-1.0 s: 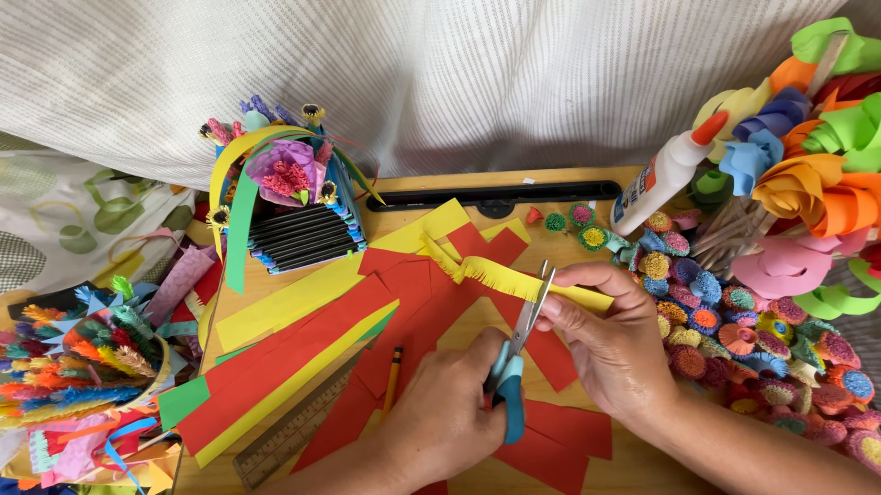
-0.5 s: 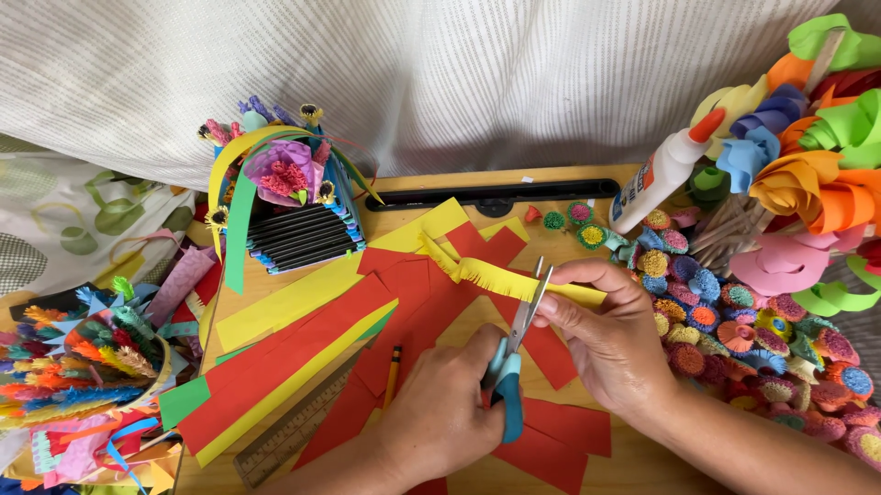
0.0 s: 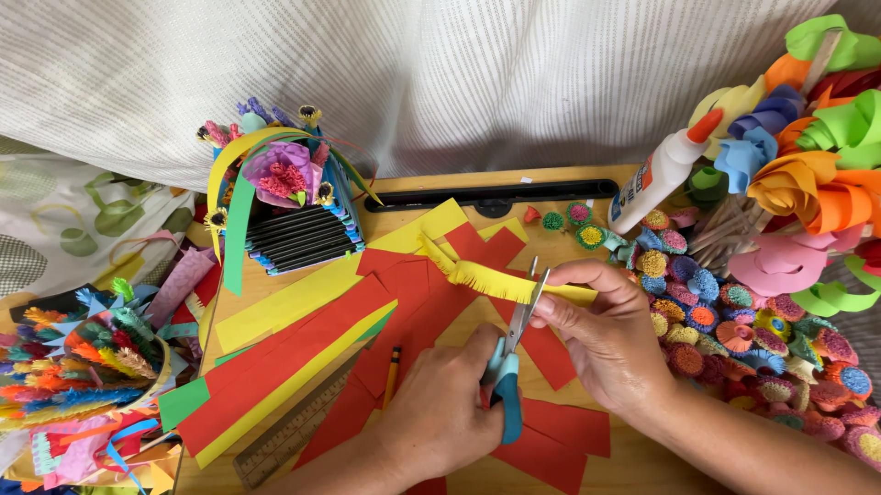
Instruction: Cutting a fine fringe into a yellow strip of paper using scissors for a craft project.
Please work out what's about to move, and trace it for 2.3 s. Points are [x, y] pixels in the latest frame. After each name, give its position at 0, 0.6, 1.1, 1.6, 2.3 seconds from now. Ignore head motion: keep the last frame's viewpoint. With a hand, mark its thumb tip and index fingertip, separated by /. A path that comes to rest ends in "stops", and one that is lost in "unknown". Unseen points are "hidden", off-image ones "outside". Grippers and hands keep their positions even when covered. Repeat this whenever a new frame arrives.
left hand: [493, 400]/[500, 369] [512, 406]/[505, 381] [515, 408]/[510, 379] [498, 402]/[503, 373] [523, 407]/[506, 386]

